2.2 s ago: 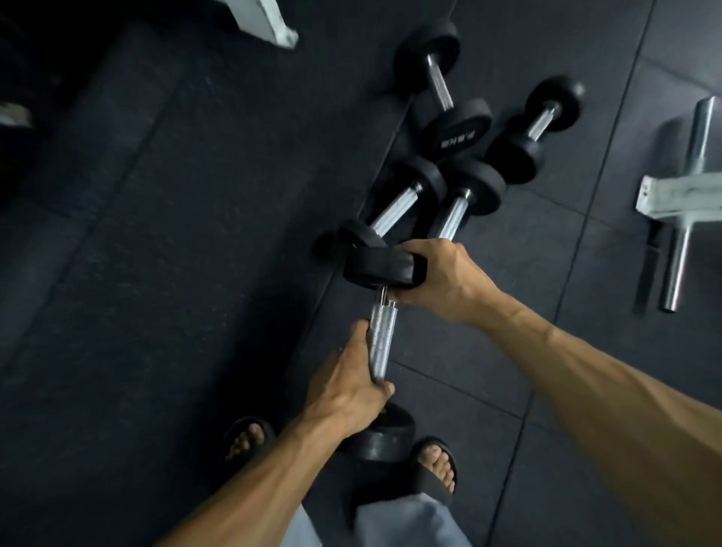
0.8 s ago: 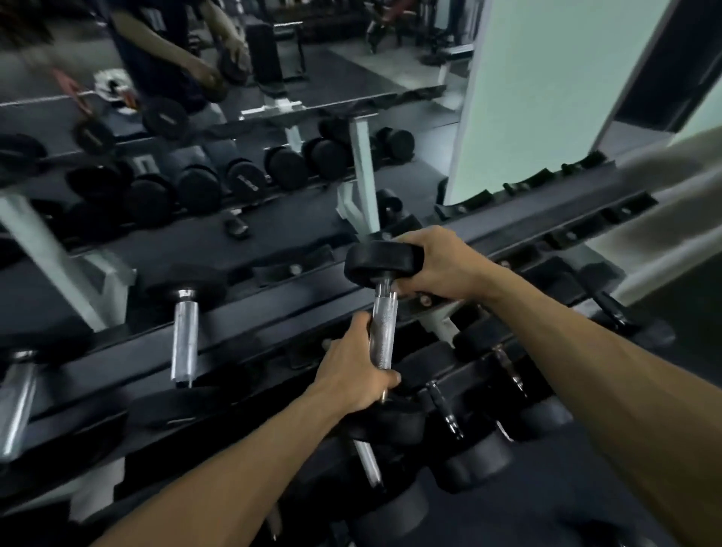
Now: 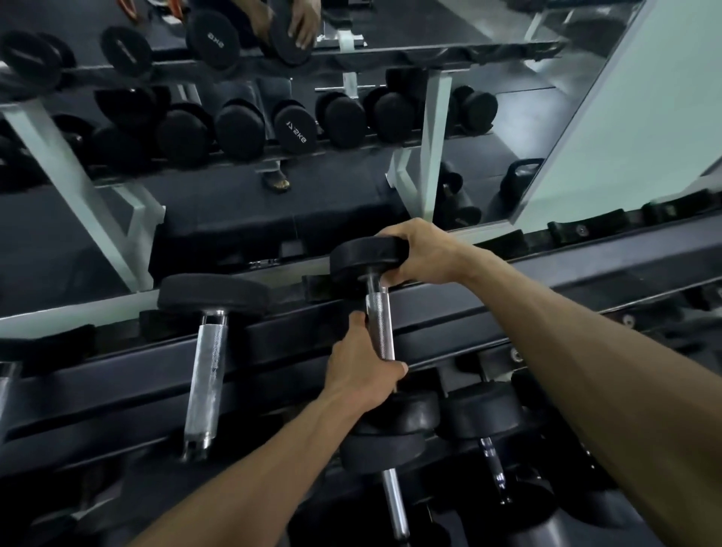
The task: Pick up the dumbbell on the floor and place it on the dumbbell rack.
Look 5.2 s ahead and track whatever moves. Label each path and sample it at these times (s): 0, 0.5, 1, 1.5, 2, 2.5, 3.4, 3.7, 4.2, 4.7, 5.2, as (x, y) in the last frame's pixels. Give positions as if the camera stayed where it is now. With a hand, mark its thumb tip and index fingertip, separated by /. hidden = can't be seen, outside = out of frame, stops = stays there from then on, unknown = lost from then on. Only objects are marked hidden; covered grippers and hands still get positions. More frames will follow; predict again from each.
medium black dumbbell with chrome handle: outside outside outside outside outside outside outside outside outside outside (630, 382)
left hand: (403, 367)/(373, 318) (398, 351)/(369, 315) (521, 455)/(483, 388) outside outside outside outside outside outside outside (657, 456)/(637, 408)
right hand: (388, 285)/(372, 262) (395, 279)/(392, 234) (536, 390)/(530, 317) outside outside outside outside outside outside outside outside

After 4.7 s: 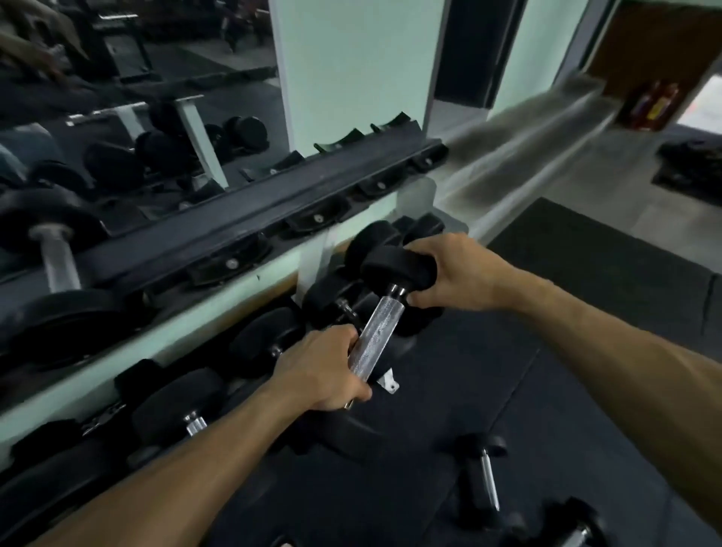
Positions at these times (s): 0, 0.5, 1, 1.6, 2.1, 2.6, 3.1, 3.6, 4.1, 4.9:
medium black dumbbell with chrome handle: (375, 338) (254, 219) (197, 190) (202, 209) (203, 216) stops
left hand: (376, 388)/(358, 351) (261, 257)/(244, 235) (224, 211)/(200, 207) (221, 216)/(205, 221) (214, 191)/(197, 191) (267, 248)/(258, 233) (536, 437)/(505, 394) outside outside outside
right hand: (410, 299)/(407, 278) (276, 182)/(269, 164) (191, 152)/(175, 145) (189, 173)/(172, 162) (211, 153)/(211, 141) (303, 206)/(318, 182) (562, 399)/(562, 359) (565, 537)/(563, 519) outside outside

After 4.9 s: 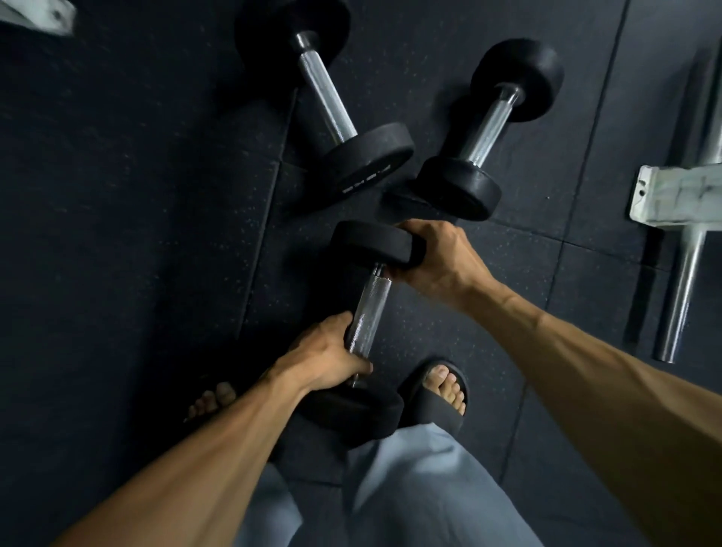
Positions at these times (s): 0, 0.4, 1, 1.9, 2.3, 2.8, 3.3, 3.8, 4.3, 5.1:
black 7.5 kg dumbbell: (369, 319) (281, 222) hidden hidden hidden hidden hidden hidden hidden hidden
left hand: (373, 369)/(359, 339) (321, 415)/(283, 305) unknown
right hand: (390, 273)/(384, 241) outside unknown

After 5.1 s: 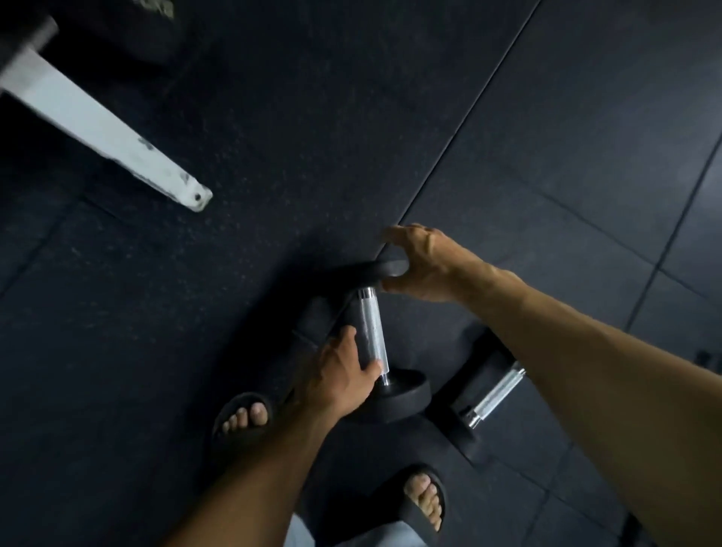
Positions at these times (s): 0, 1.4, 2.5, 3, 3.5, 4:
left hand: (383, 359)/(354, 324) (664, 491)/(550, 160) unknown

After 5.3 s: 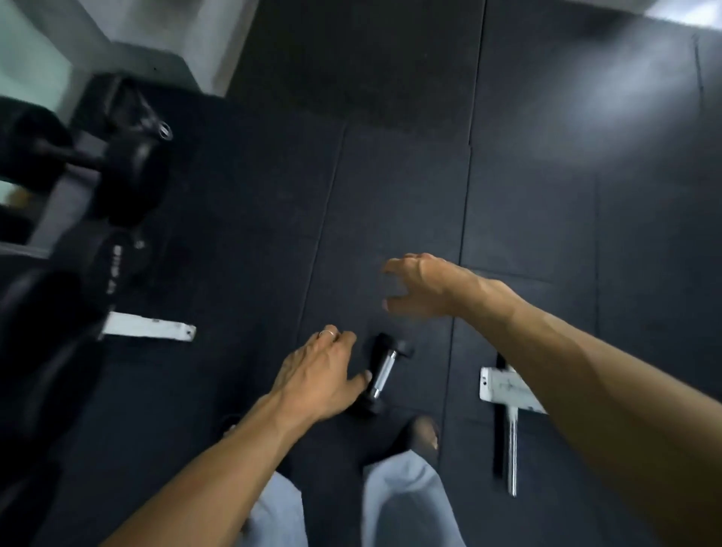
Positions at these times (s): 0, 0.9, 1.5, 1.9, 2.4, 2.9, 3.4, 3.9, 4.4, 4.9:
small black dumbbell with chrome handle: (382, 374) (386, 371) (378, 366) (339, 311) (189, 132) outside outside outside outside outside
left hand: (375, 366)/(354, 337) (393, 387)/(385, 373) (384, 382)/(376, 368) (347, 328)/(339, 312) (206, 163)/(186, 126) outside outside outside outside outside
right hand: (384, 300)/(382, 264) (394, 357)/(398, 339) (386, 347)/(386, 334) (346, 285)/(346, 272) (187, 70)/(182, 40) outside outside outside outside outside

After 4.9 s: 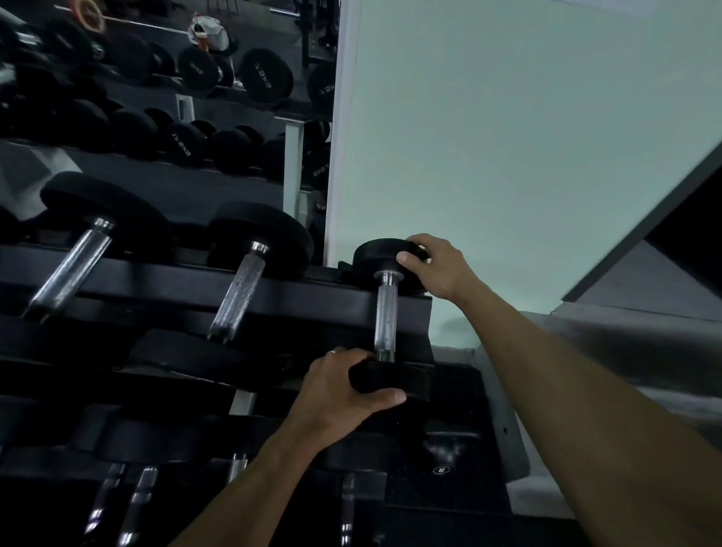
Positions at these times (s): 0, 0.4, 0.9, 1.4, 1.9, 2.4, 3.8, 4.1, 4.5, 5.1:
black 7.5 kg dumbbell: (70, 271) (70, 271) (70, 271) (70, 271) (70, 271) (70, 271) (73, 270) (68, 268) (57, 265) (32, 271)
black 7.5 kg dumbbell: (238, 295) (238, 295) (238, 295) (233, 292) (233, 292) (229, 293) (213, 293) stops
small black dumbbell with chrome handle: (386, 317) (386, 318) (386, 299) (386, 299) (386, 299) (386, 299) (386, 299) (386, 299) (386, 299) hidden
left hand: (405, 393)/(385, 363) (394, 402)/(377, 355) (302, 392)/(298, 342) (208, 386)/(197, 321) (217, 385)/(196, 327) (220, 380)/(194, 321) (49, 356)/outside (54, 350)/outside (23, 345)/outside outside
right hand: (400, 255)/(404, 245) (397, 258)/(408, 240) (328, 246)/(347, 209) (262, 233)/(272, 203) (259, 231)/(260, 203) (251, 230)/(254, 198) (113, 214)/(103, 177) (106, 211)/(96, 175) (63, 199)/(67, 164) outside

